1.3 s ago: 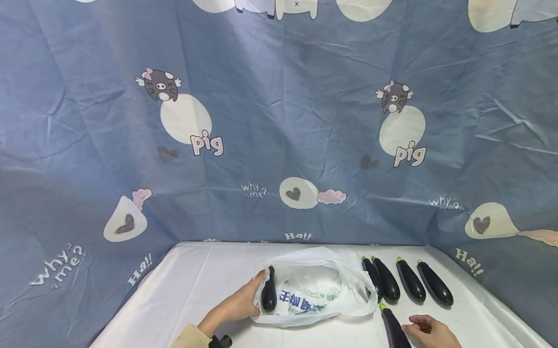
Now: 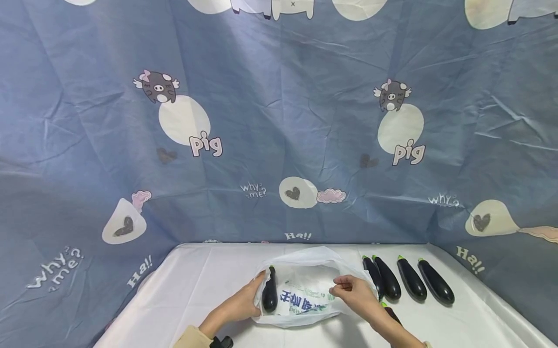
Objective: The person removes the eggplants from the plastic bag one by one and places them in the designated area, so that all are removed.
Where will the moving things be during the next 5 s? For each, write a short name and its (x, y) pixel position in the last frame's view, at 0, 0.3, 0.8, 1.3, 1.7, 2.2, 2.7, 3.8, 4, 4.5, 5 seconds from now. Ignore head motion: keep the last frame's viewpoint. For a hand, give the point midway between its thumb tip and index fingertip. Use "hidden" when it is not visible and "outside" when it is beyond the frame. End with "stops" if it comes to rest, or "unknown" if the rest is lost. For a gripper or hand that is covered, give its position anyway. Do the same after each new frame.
dark purple eggplant: (270, 292) (270, 292) (270, 292) (270, 292) (270, 292) (270, 291) (271, 291) (280, 296) (280, 296) (285, 298) (299, 299)
right hand: (326, 286) (314, 285) (292, 289) (274, 290) (267, 292) (265, 299) (265, 299) (279, 302) (279, 304) (284, 306) (299, 309)

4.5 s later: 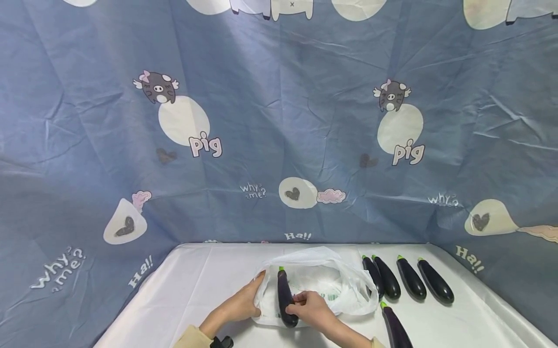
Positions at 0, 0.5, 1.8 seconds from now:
dark purple eggplant: (285, 298) (299, 299) hidden
right hand: (284, 305) (299, 309) unknown

